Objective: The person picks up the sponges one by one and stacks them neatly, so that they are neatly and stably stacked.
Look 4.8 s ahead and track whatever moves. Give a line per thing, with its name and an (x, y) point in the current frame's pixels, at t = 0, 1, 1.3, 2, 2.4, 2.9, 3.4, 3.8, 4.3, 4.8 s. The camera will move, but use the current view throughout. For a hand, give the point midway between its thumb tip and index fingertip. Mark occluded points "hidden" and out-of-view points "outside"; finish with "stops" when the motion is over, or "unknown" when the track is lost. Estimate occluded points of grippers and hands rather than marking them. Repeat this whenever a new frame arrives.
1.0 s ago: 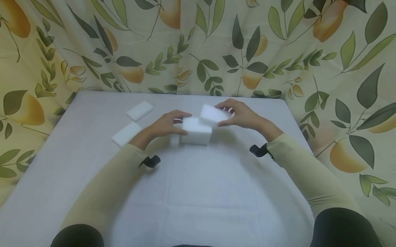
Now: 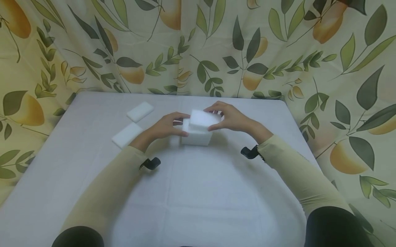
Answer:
left hand: (196, 126) (196, 125) (195, 125) (199, 122) (199, 122) (177, 125) (140, 130) (134, 133) stops
right hand: (213, 120) (207, 123) (206, 124) (206, 124) (207, 124) stops

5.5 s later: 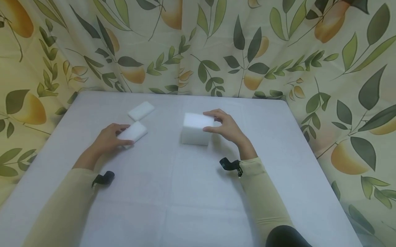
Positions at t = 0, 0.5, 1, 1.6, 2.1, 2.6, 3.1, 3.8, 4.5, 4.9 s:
white rectangular sponge: (132, 133) (138, 130) (145, 126) (153, 119) (161, 113) (168, 111) (176, 109) (190, 113) (198, 115) (199, 117)
left hand: (138, 134) (145, 130) (151, 126) (160, 119) (167, 114) (172, 112) (180, 111) (194, 113) (202, 115) (204, 116)

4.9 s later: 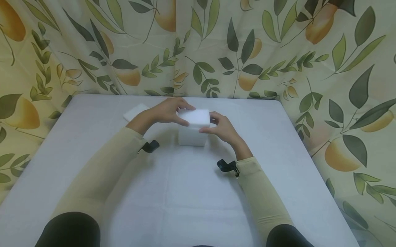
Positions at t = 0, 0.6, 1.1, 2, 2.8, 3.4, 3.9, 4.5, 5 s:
left hand: (199, 117) (200, 118) (200, 119) (200, 119) (181, 113) (146, 107) (142, 112) (142, 115) (142, 115)

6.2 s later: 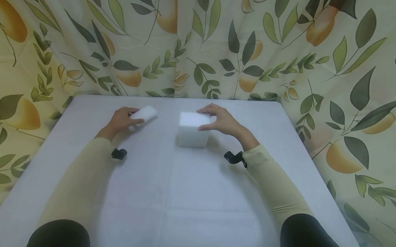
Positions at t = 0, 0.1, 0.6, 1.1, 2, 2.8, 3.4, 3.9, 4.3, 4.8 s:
white rectangular sponge: (144, 115) (145, 115) (149, 111) (155, 106) (163, 105) (172, 104) (180, 106) (188, 108) (193, 111) (195, 115)
left hand: (148, 115) (149, 115) (153, 112) (159, 108) (167, 106) (175, 106) (183, 107) (191, 108) (195, 111) (198, 115)

